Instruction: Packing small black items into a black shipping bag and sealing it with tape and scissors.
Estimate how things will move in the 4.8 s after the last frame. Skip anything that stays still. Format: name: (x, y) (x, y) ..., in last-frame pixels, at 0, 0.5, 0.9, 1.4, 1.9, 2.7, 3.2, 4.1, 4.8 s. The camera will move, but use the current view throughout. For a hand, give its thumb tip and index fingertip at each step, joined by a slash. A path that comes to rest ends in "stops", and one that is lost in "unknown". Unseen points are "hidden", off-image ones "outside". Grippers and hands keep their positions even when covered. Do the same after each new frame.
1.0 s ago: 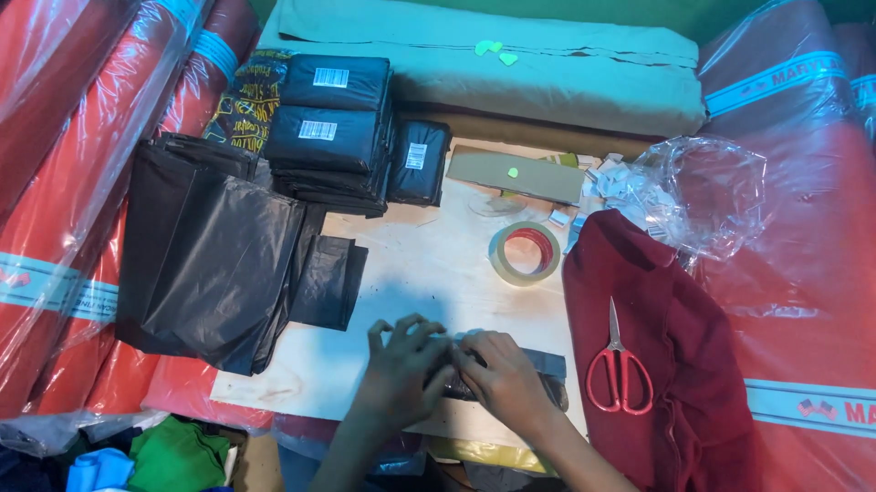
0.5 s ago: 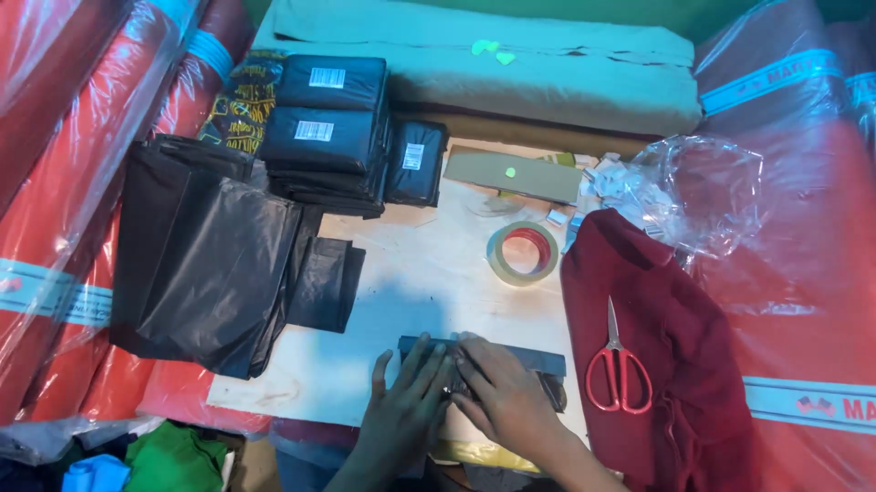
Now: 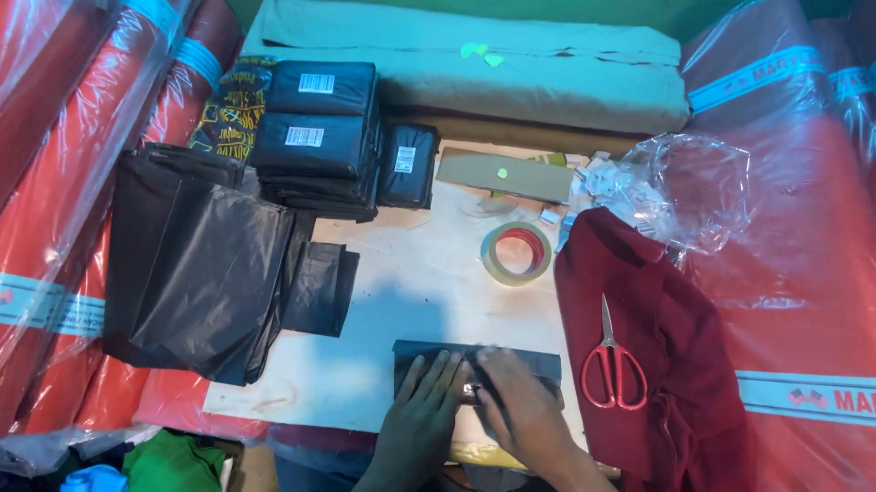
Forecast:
clear tape roll: (516, 254) (516, 254) (516, 254) (516, 254) (518, 251) (483, 315) (482, 318) (485, 313) (488, 309)
left hand: (460, 409)/(468, 368) (461, 410)/(470, 373) (466, 409)/(474, 369) (457, 402)/(471, 369) (470, 408)/(475, 367) (462, 380)/(472, 367) (476, 312)/(477, 287) (478, 305)/(481, 302) (483, 288)/(490, 276)
right hand: (483, 394)/(478, 358) (497, 407)/(498, 360) (511, 395)/(509, 367) (523, 385)/(525, 375) (503, 294)/(512, 270) (486, 334)/(484, 357) (484, 337)/(478, 359) (485, 323)/(490, 358) (492, 296)/(505, 274)

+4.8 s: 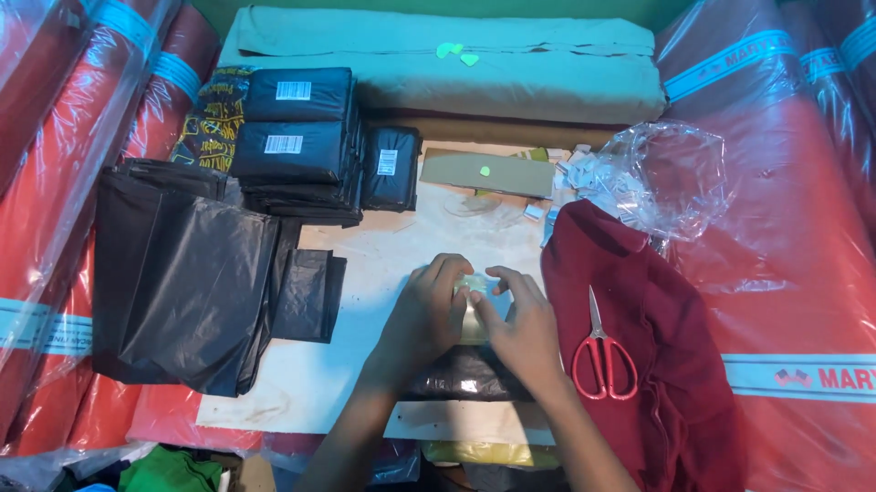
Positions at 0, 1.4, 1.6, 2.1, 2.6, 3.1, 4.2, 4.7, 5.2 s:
clear tape roll: (472, 307) (470, 308) (471, 308) (474, 309) (472, 312) (470, 313) (467, 315) (470, 302) (503, 257)
red-handled scissors: (601, 346) (601, 346) (601, 346) (601, 348) (569, 311) (535, 292) (581, 343) (588, 352) (588, 352)
left hand: (467, 287)/(473, 275) (488, 310)/(480, 272) (488, 313)/(481, 268) (473, 295)/(483, 271) (478, 303)/(480, 276) (474, 302)/(482, 272) (473, 311)/(470, 265) (458, 306)/(446, 255) (439, 342)/(450, 322)
right hand: (477, 295)/(489, 272) (493, 269)/(486, 264) (519, 276)/(524, 251) (590, 371)/(605, 346) (566, 351)/(558, 291) (540, 322)/(524, 276) (579, 353)/(585, 341) (489, 315)/(483, 308) (493, 292)/(498, 278)

